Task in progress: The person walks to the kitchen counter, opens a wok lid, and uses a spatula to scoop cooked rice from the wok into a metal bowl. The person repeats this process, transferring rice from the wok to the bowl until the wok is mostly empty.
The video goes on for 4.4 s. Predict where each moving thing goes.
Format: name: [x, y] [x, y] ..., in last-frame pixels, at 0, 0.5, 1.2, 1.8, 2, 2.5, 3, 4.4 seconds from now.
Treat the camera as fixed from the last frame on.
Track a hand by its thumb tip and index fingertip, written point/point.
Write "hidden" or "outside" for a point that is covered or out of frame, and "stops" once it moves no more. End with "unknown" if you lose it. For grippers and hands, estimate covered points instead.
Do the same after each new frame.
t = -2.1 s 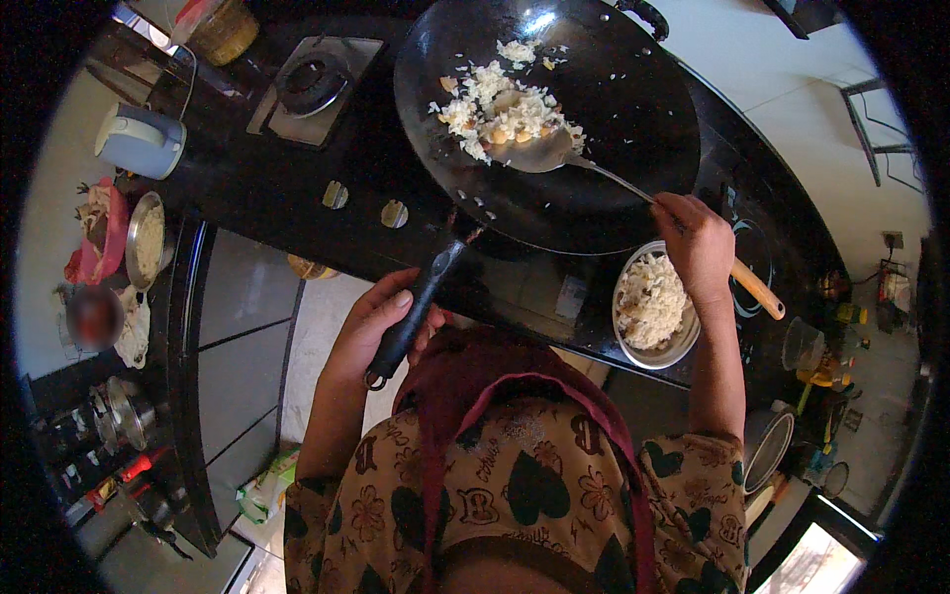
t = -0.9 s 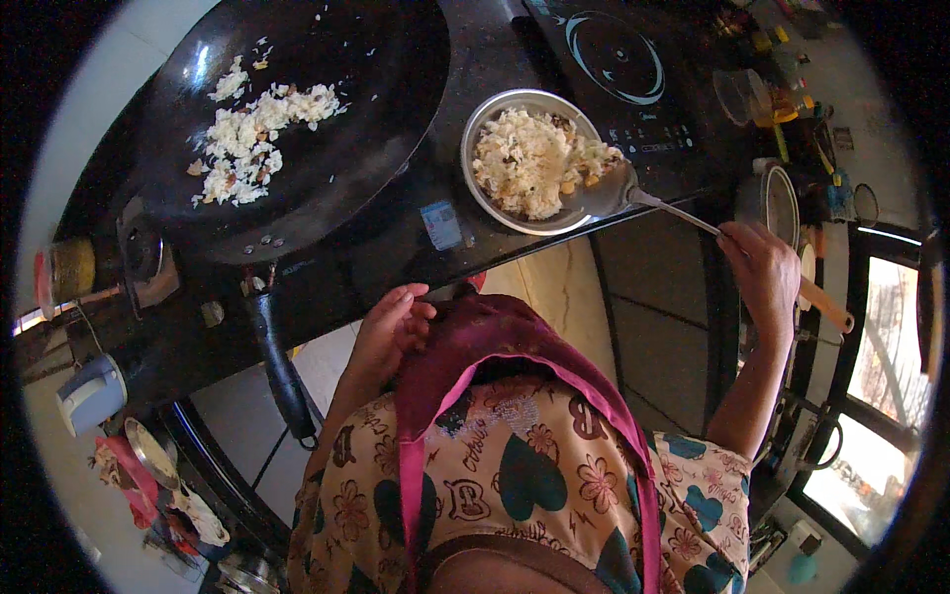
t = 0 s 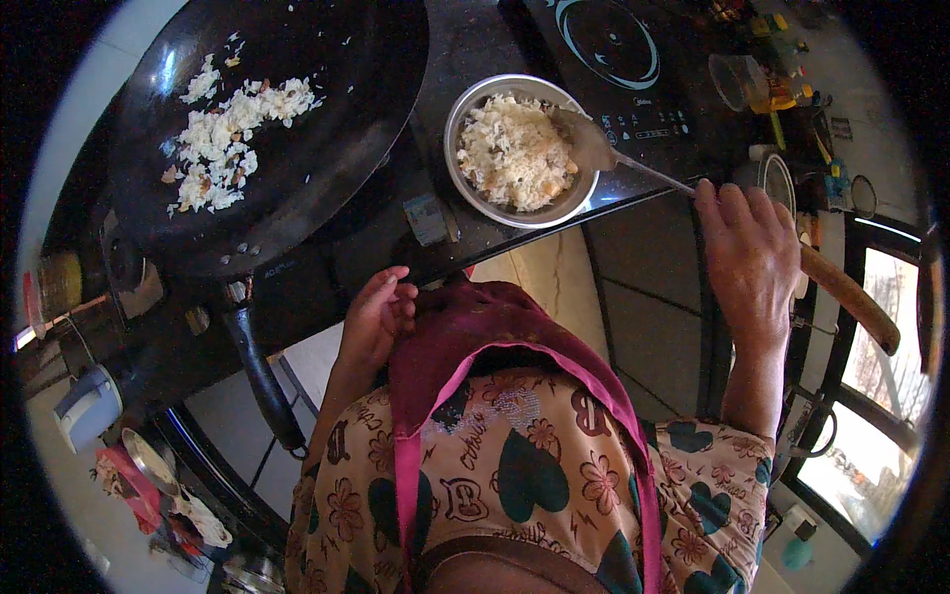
metal spatula with wooden handle: [662, 177] [686, 166] [651, 172] [652, 166] [637, 173] [612, 141] [697, 71] [386, 28]
left hand: [389, 278]/[401, 270] [388, 278]/[399, 271] [386, 289]/[395, 280] [400, 284]/[409, 278] [400, 290]/[407, 282] [399, 291]/[407, 280] [368, 295]/[378, 284] [296, 348]/[321, 328]
right hand: [723, 219]/[715, 187] [742, 225]/[738, 191] [693, 213]/[690, 188] [691, 207]/[691, 182] [677, 205]/[674, 186] [664, 173]/[655, 142] [750, 129]/[751, 111] [443, 33]/[451, 23]

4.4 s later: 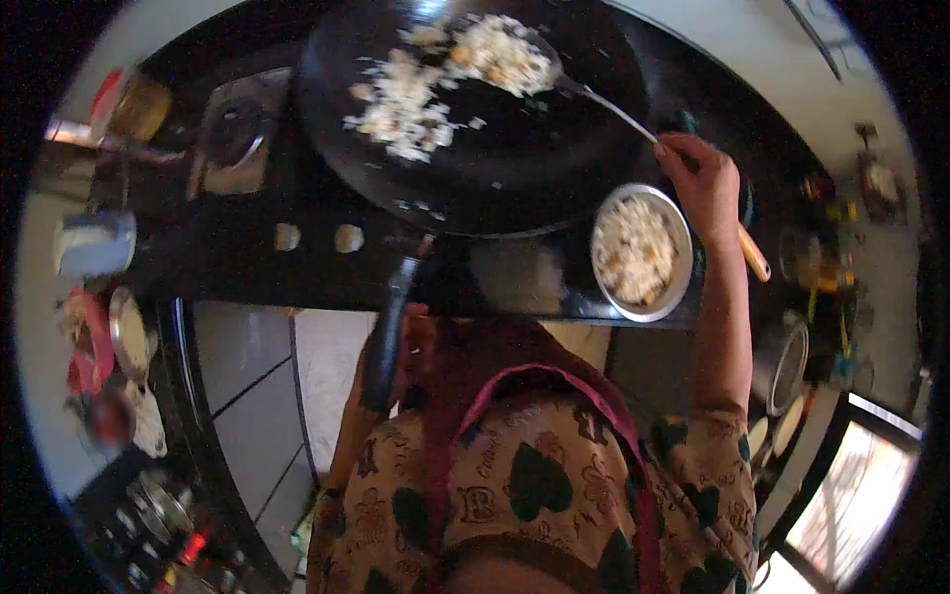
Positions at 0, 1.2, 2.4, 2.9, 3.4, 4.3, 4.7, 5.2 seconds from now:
metal spatula with wooden handle: [623, 116] [736, 316] [714, 297] [702, 326] [713, 330] [697, 304] [711, 315] [708, 308]
left hand: [392, 315]/[417, 309] [519, 288]/[528, 288] [522, 288]/[531, 287] [519, 286]/[528, 285] [508, 290]/[517, 289] [494, 296]/[504, 294] [510, 292]/[519, 291] [506, 292]/[514, 292]
right hand: [661, 150]/[665, 143] [754, 345]/[757, 340] [728, 333]/[736, 319] [720, 366]/[727, 353] [724, 366]/[732, 359] [712, 342]/[719, 322] [722, 359]/[730, 344] [720, 346]/[725, 339]

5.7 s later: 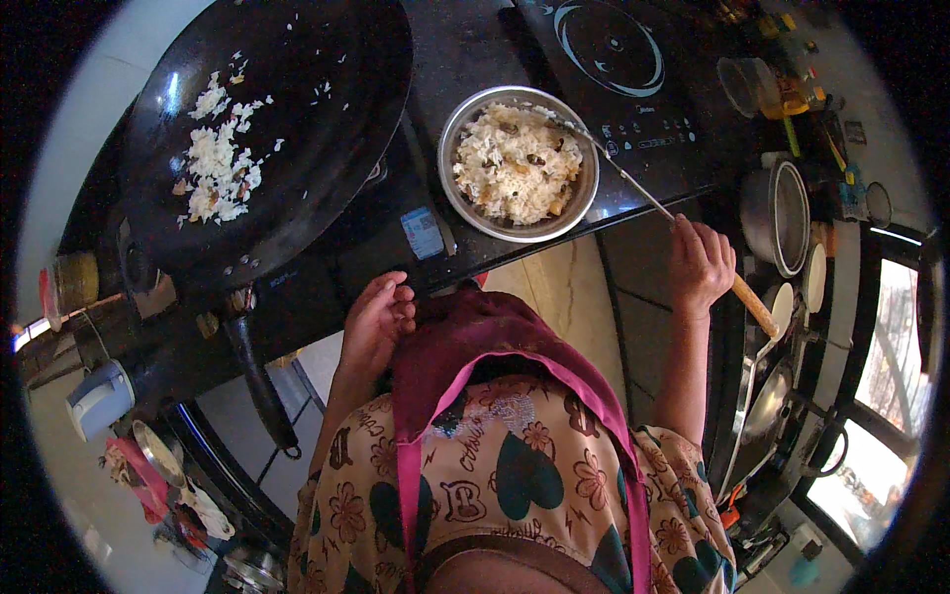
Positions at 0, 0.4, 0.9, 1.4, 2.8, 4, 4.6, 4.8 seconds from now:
metal spatula with wooden handle: [643, 192] [642, 188] [652, 197] [626, 221] [642, 228] [682, 187] [654, 169] [646, 154]
right hand: [682, 225]/[684, 216] [678, 218]/[680, 210] [678, 239]/[683, 232] [649, 273]/[649, 272] [679, 279]/[683, 265] [752, 196]/[737, 169] [710, 164]/[690, 145] [695, 147]/[686, 134]

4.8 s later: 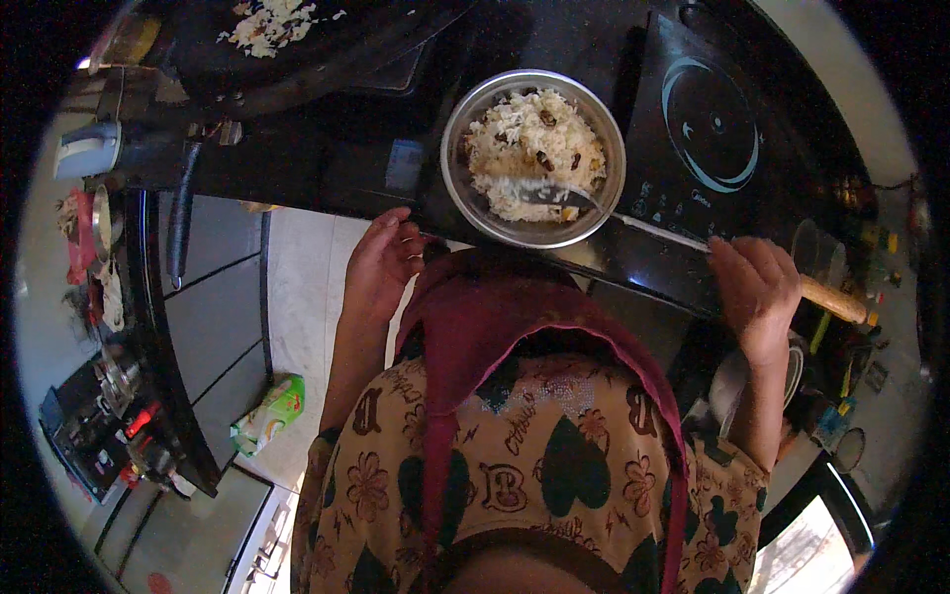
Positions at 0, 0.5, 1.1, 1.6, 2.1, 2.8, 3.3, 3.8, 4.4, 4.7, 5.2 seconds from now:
metal spatula with wooden handle: [668, 235] [661, 235] [675, 191] [632, 179] [628, 154] [627, 122] [629, 147] [644, 215] [683, 244] [649, 222] [647, 243]
left hand: [388, 221]/[402, 211] [386, 223]/[401, 216] [430, 211]/[442, 204] [469, 194]/[462, 185] [470, 195]/[467, 187] [473, 195]/[466, 190] [471, 191]/[469, 191] [464, 180]/[468, 185] [458, 162]/[461, 168] [464, 161]/[462, 164] [457, 165]/[455, 166]
right hand: [723, 264]/[723, 244] [717, 266]/[718, 252] [727, 243]/[728, 231] [687, 222]/[684, 205] [689, 195]/[689, 178] [691, 161]/[684, 139] [699, 214]/[694, 165] [704, 280]/[700, 242] [717, 299]/[725, 286] [669, 279]/[676, 267] [660, 299]/[667, 287]

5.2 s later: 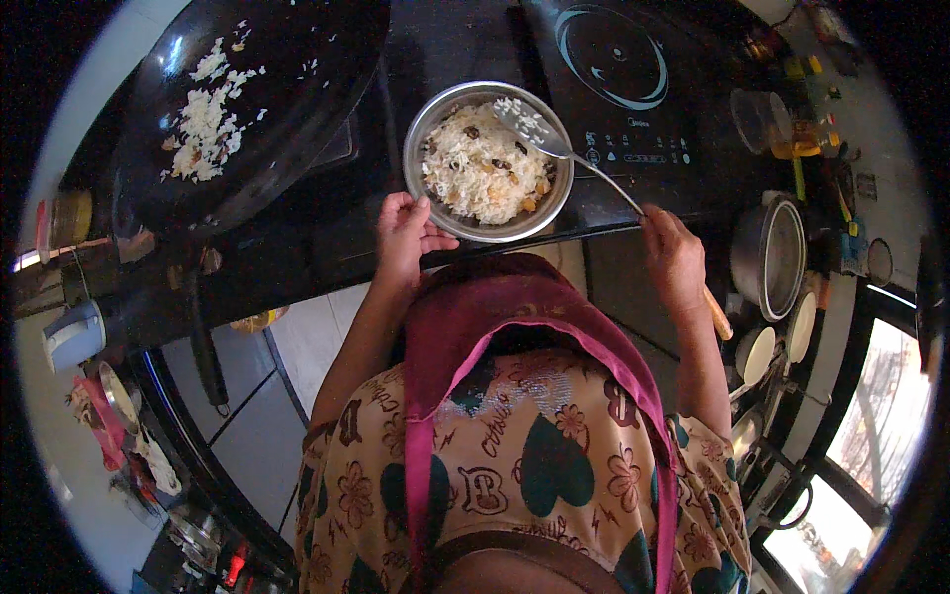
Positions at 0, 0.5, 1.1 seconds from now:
metal spatula with wooden handle: [612, 183] [604, 180] [591, 127]
right hand: [646, 222]/[647, 210] [637, 218]/[638, 206] [645, 145]/[644, 141]

